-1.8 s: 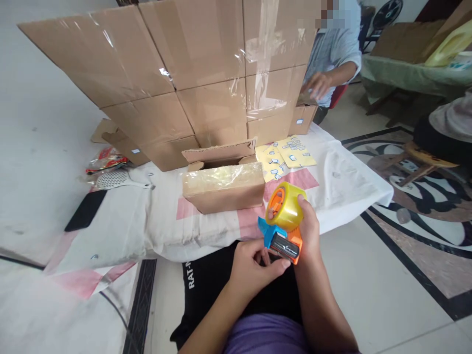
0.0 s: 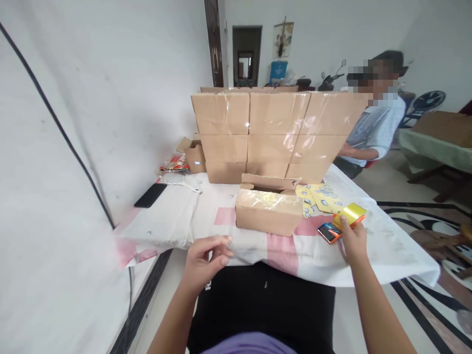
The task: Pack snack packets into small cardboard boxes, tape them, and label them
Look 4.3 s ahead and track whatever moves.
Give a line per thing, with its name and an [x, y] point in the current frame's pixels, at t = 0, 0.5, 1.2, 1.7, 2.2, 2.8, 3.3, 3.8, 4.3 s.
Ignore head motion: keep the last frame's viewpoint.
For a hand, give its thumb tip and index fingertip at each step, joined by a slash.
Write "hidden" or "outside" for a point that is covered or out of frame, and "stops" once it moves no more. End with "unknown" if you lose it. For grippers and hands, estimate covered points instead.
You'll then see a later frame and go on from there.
strip of clear tape: [227, 250] [274, 269] [281, 206] [269, 197] [263, 193] [261, 197] stops
left hand: [230, 257]/[229, 244] [274, 278]/[274, 275] [257, 199]/[258, 203] [258, 198]/[256, 182] [250, 201]/[256, 189] [247, 207]/[260, 203] [249, 209]/[261, 206] [254, 218]/[263, 211] [254, 217]/[263, 212]
right hand: [342, 215]/[340, 214] [280, 280]/[279, 275] [310, 221]/[312, 228] [334, 213]/[309, 210] [265, 188]/[266, 191] [265, 193]/[265, 192] [264, 191]/[262, 189] [254, 189]/[260, 193] [258, 192]/[262, 195]

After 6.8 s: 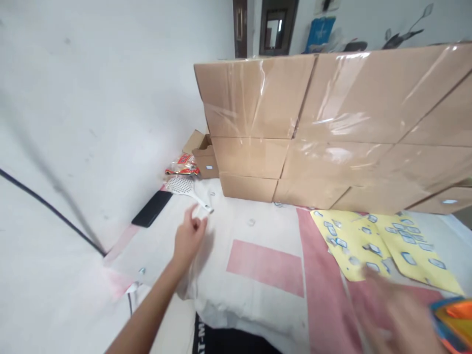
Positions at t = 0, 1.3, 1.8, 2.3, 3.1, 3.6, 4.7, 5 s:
small cardboard box: [204, 157] [206, 157] [166, 140] outside [274, 334] [302, 274] [306, 249] [304, 249]
red and white snack packet: [182, 166] [210, 144] [96, 83] [248, 275] [242, 260] [237, 248] [331, 245] [377, 265]
left hand: [206, 218]/[199, 206] [215, 152]/[210, 148] [98, 126]/[106, 123] [183, 292]/[187, 279] unknown

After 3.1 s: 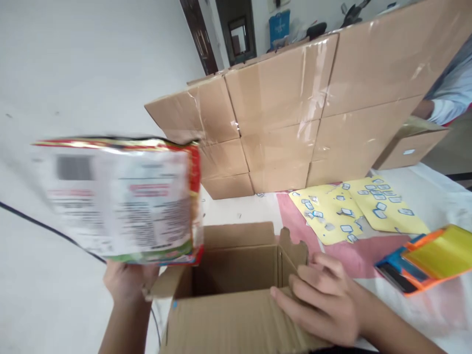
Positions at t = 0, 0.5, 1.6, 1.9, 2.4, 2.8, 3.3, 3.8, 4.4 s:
small cardboard box: [236, 290] [261, 242] [276, 220] [274, 221] [270, 222] [267, 223] [268, 220] [267, 222] [261, 223]
red and white snack packet: [203, 242] [196, 231] [277, 213] [301, 217] [274, 215] [274, 215] [274, 215] hidden hidden
right hand: [291, 300]/[274, 296] [301, 247]/[282, 241] [297, 253]/[298, 232] [302, 250]/[316, 232] [303, 235]/[293, 218] [306, 238]/[294, 221] [292, 219]/[300, 192] [289, 228]/[278, 221] [289, 221]/[280, 222]

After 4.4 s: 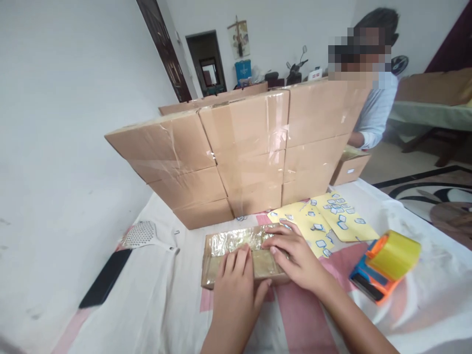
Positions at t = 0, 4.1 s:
small cardboard box: [245, 256] [249, 291]
left hand: [264, 275]/[253, 249] outside

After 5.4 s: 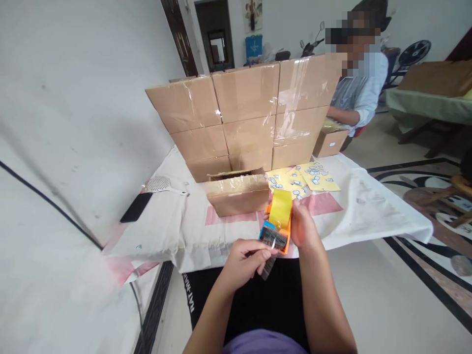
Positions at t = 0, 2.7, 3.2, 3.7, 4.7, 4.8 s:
orange and blue tape dispenser with yellow roll: [277, 221] [266, 227] [338, 192] stops
strip of clear tape: [269, 261] [262, 262] [231, 231] [232, 231] [222, 246] [223, 246]
left hand: [272, 250]/[279, 255] [259, 265]/[265, 269] [229, 226]/[236, 225] [230, 230]/[235, 221] [224, 238]/[229, 226] [221, 233]/[224, 220]
right hand: [294, 196]/[273, 200] [275, 203]/[269, 209] [340, 181]/[334, 185] [344, 191]/[351, 192] [228, 242]/[222, 245] [229, 244]/[223, 248]

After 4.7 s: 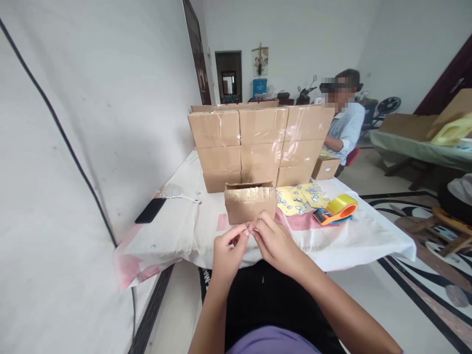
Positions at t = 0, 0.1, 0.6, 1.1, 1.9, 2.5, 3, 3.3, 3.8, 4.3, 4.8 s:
small cardboard box: [250, 202] [250, 202] [253, 203] [252, 201] [251, 203] [249, 203] [245, 198] [245, 199] [245, 199] [245, 197] [240, 200]
strip of clear tape: [250, 233] [251, 234] [248, 188] [244, 188] [249, 190] [248, 191] hidden hidden hidden hidden hidden
small blue-edged label sticker: hidden hidden hidden hidden hidden hidden hidden [298, 197] [300, 195] [292, 195] [274, 197]
left hand: [248, 230]/[249, 224] [244, 228]/[243, 219] [239, 191]/[240, 184] [242, 193]/[245, 195] [249, 201]/[248, 194] [250, 205]/[249, 199] [250, 204]/[249, 196] [250, 205]/[250, 195] [249, 207]/[250, 194] [249, 204]/[248, 193] [236, 207]/[237, 195]
right hand: [254, 230]/[249, 233] [256, 231]/[251, 235] [257, 183]/[259, 185] [246, 175]/[250, 177] [246, 190]/[247, 179] [258, 180]/[258, 175] [317, 198]/[309, 196] [302, 199]/[299, 197] [300, 195]/[301, 197] [289, 195]/[292, 196] [276, 196]/[276, 194]

